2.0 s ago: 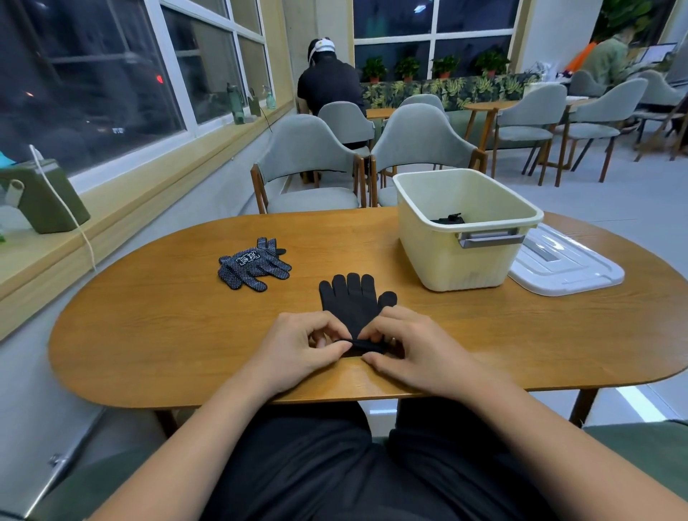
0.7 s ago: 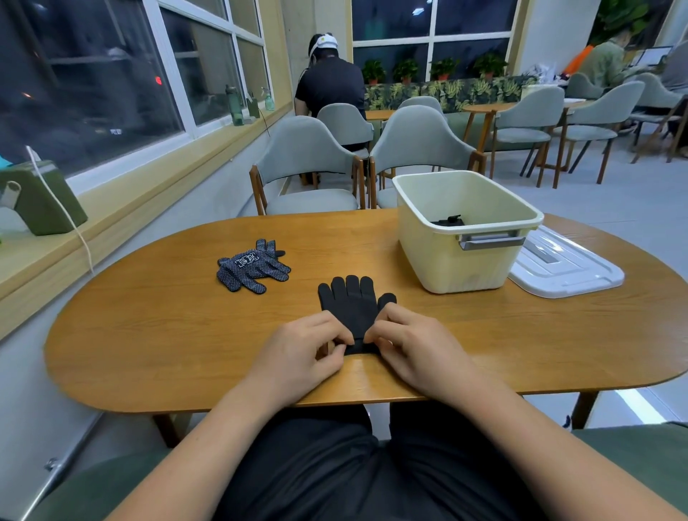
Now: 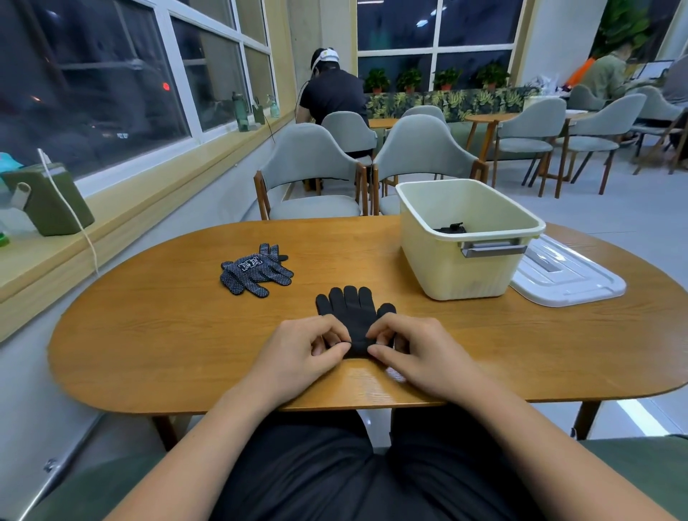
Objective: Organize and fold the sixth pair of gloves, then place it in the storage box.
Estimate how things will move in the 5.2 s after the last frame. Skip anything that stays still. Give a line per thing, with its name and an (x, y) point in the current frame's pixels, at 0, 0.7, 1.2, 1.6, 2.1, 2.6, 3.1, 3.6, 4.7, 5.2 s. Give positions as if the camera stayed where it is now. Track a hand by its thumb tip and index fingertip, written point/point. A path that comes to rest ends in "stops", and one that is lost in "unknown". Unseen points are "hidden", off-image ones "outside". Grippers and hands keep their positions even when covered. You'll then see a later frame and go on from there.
pair of black gloves: (355, 322) (350, 320) (353, 320) (354, 325) (354, 324) (355, 324) (354, 333) stops
left hand: (347, 348)/(350, 345) (342, 344)/(353, 342) (351, 354)/(353, 339) (346, 347)/(344, 346) (340, 333)/(344, 336) (344, 349)/(350, 335) (342, 346)/(340, 344) (339, 332)/(339, 341) (345, 354)/(351, 339) (346, 348)/(347, 336)
right hand: (373, 349)/(371, 341) (369, 336)/(364, 334) (368, 353)/(368, 340) (370, 348)/(371, 345) (370, 334)/(366, 333) (367, 349)/(363, 331) (368, 345)/(373, 342) (373, 329)/(371, 331) (364, 338)/(363, 336) (365, 348)/(362, 331)

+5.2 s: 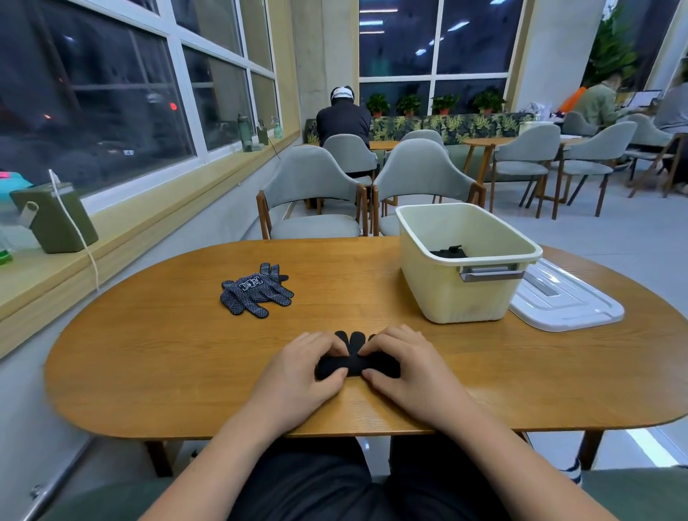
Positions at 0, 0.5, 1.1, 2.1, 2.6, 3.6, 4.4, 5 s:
pair of black gloves: (355, 360) (356, 360) (356, 355) (355, 362) (355, 355) (352, 347) stops
left hand: (345, 372)/(346, 359) (345, 359)/(350, 347) (344, 357)/(349, 339) (347, 372)/(349, 350) (345, 357)/(348, 341) (333, 358)/(336, 331) (336, 356)/(340, 328) (333, 346)/(340, 334)
right hand: (364, 372)/(361, 355) (368, 360)/(367, 354) (374, 351)/(372, 339) (368, 366)/(369, 348) (371, 354)/(376, 342) (372, 343)/(370, 341) (356, 347)/(357, 329) (359, 342)/(365, 332)

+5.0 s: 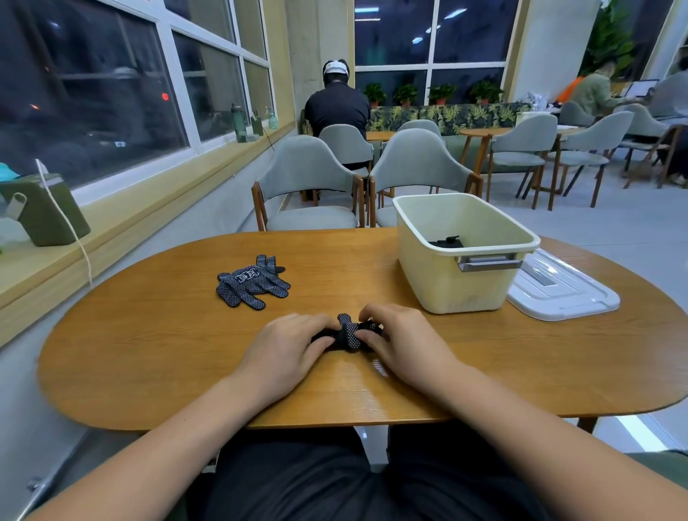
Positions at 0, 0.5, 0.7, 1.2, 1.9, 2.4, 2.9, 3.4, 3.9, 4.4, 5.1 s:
pair of black gloves: (347, 336) (348, 331) (346, 335) (347, 338) (346, 335) (347, 324) (346, 317) (346, 306) (384, 240) (450, 203) (456, 235)
left hand: (331, 337)/(338, 325) (334, 331)/(335, 325) (336, 348)/(337, 327) (342, 345)/(337, 327) (334, 336)/(337, 321) (341, 326)/(345, 305) (346, 326)/(344, 309) (346, 313)/(347, 297) (381, 245)/(388, 229) (447, 207)/(444, 197) (451, 235)/(454, 230)
right hand: (357, 332)/(363, 323) (356, 338)/(364, 326) (357, 338)/(361, 330) (356, 322)/(362, 329) (357, 338)/(358, 331) (357, 316)/(358, 312) (350, 324)/(354, 312) (350, 311)/(353, 302) (390, 241)/(389, 231) (453, 208)/(451, 199) (461, 236)/(456, 229)

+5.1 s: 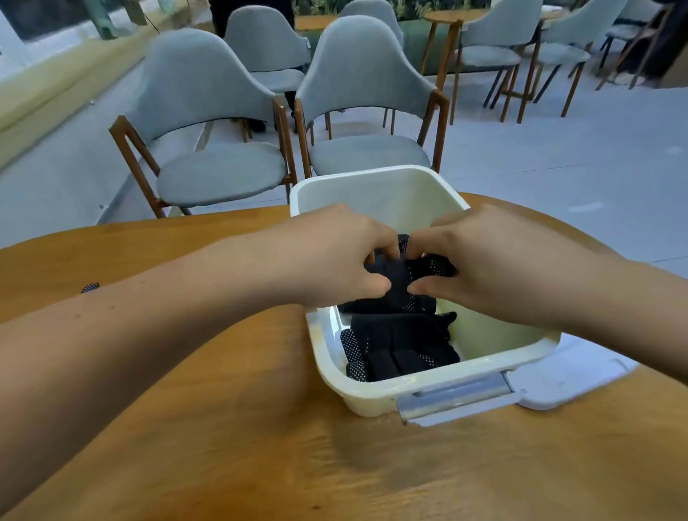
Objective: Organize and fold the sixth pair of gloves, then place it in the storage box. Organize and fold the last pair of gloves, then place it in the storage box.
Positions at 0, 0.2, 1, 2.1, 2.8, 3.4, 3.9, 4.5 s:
pair of black gloves: (401, 273) (400, 284) (399, 302) hidden hidden hidden hidden hidden
black dotted grip glove: (36, 374) (36, 374) (36, 374) (36, 374) (36, 374) (39, 383) (87, 445) (132, 406)
left hand: (391, 275)/(399, 254) (388, 291)/(383, 272) (389, 321)/(363, 289) (166, 362)/(140, 358) (83, 452)/(76, 453) (23, 427)/(31, 431) (92, 472)/(86, 465) (63, 431)/(98, 424)
right hand: (408, 285)/(401, 261) (407, 294)/(387, 266) (413, 320)/(407, 295) (186, 377)/(202, 349) (165, 485)/(184, 445) (180, 475)/(195, 452) (151, 499)/(175, 459) (166, 479)/(180, 453)

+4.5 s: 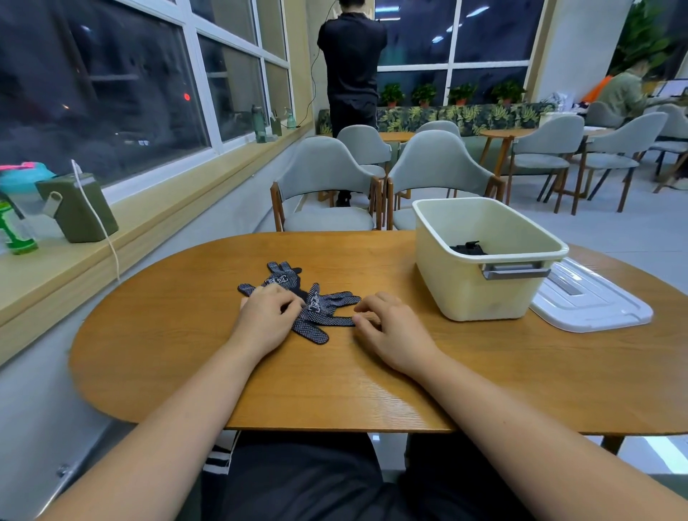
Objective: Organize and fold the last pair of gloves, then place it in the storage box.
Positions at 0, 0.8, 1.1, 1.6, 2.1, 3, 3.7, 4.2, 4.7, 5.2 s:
black dotted grip glove: (313, 308) (340, 312) (343, 318) (343, 323) (343, 323) (344, 322) (348, 320) (351, 319) (358, 324) (367, 332)
left hand: (297, 296)/(306, 303) (315, 311)/(308, 309) (325, 314)/(333, 316) (330, 311)/(329, 313) (352, 308)/(353, 300) (347, 308)/(340, 289) (349, 305)/(352, 284) (346, 284)/(345, 278) (360, 303)/(364, 284) (367, 312)/(377, 289)
right hand: (355, 315)/(357, 312) (371, 324)/(366, 307) (360, 328)/(358, 325) (342, 333)/(365, 326) (338, 346)/(367, 334) (337, 346)/(366, 332) (339, 345)/(366, 333) (338, 345)/(368, 333) (339, 344)/(367, 332) (350, 346)/(372, 330)

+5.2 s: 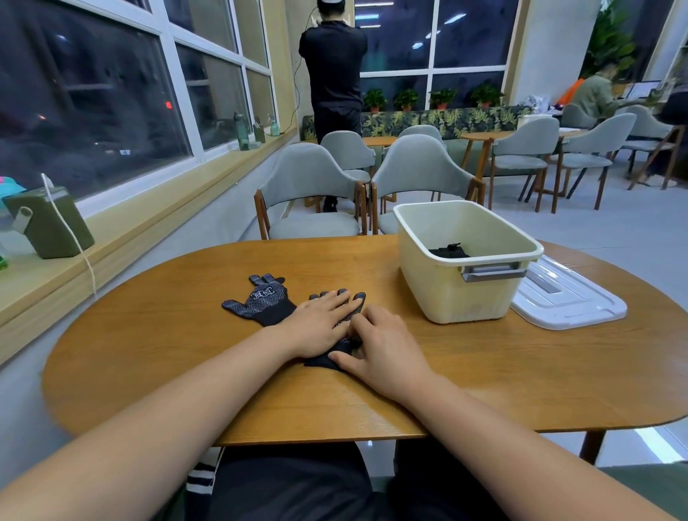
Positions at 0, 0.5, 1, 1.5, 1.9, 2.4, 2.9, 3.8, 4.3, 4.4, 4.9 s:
black dotted grip glove: (340, 343) (344, 337) (327, 334) stops
black dotted grip glove: (264, 300) (264, 300) (272, 293) (273, 285) (260, 269) (306, 259) (330, 268) (337, 303) (335, 317) (335, 317) (334, 327)
left hand: (351, 318)/(360, 295) (349, 318)/(351, 294) (290, 315)/(281, 302) (271, 291)/(278, 279) (255, 238)/(259, 224) (286, 230)/(301, 218) (320, 226)/(316, 224) (331, 331)/(333, 325) (331, 364)/(335, 353) (332, 364)/(336, 352) (335, 332)/(330, 338)
right hand: (333, 354)/(355, 337) (335, 354)/(355, 336) (334, 354)/(356, 339) (334, 355)/(356, 340) (333, 353)/(355, 338) (333, 354)/(356, 338) (340, 289)/(317, 326) (365, 249)/(331, 285) (366, 254)/(329, 297) (365, 252)/(331, 295) (367, 248)/(354, 264)

